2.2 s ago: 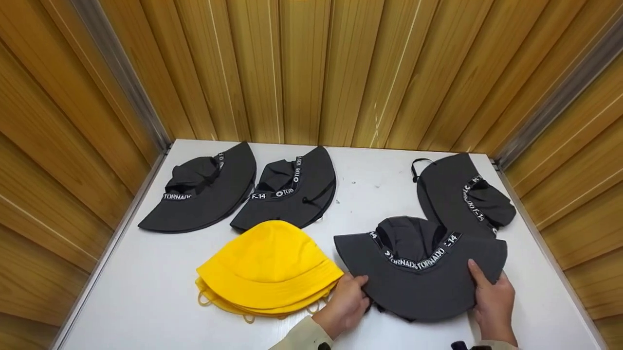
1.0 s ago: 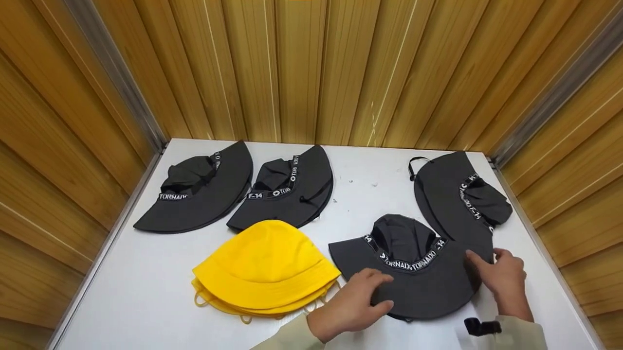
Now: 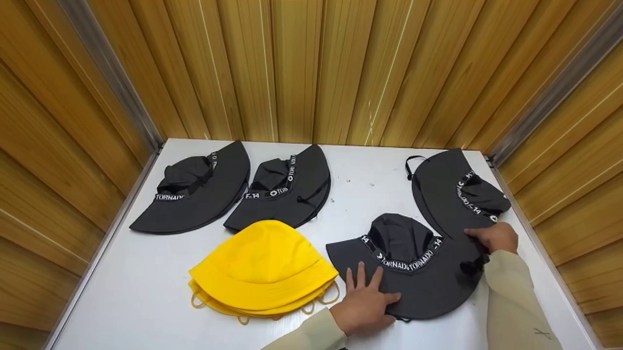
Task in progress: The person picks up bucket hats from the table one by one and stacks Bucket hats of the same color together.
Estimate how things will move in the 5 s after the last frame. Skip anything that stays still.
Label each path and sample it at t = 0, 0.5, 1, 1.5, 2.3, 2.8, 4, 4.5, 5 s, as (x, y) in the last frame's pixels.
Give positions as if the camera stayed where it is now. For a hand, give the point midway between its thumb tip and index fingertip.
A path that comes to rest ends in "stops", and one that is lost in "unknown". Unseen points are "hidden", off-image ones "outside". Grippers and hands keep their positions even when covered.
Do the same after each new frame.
dark gray bucket hat with lettered band: (458, 195) (467, 185) (460, 173) (440, 176) (406, 205) (390, 195) (390, 200) (405, 207) (411, 221)
left hand: (406, 311) (406, 305) (403, 300) (371, 221) (359, 213) (350, 210) (361, 227) (342, 213) (356, 232)
right hand: (488, 233) (496, 204) (488, 196) (471, 209) (451, 234) (468, 215) (458, 220) unknown

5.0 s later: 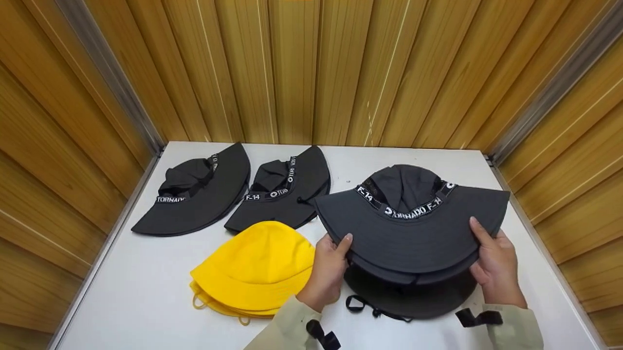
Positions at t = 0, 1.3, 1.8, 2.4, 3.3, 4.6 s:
dark gray bucket hat with lettered band: (410, 221) (404, 255) stops
left hand: (356, 232) (367, 278) (361, 291) (307, 217) (257, 209) unknown
right hand: (479, 218) (481, 257) (436, 253) (398, 275) (397, 275) unknown

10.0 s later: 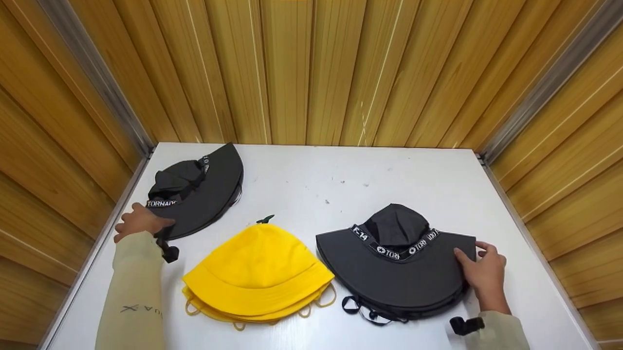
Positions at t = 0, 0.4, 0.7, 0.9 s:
dark gray bucket hat with lettered band: (191, 192) (192, 192) (194, 189) (200, 177)
left hand: (159, 217) (160, 218) (159, 205) (166, 199)
right hand: (474, 249) (474, 247) (471, 242) (467, 238)

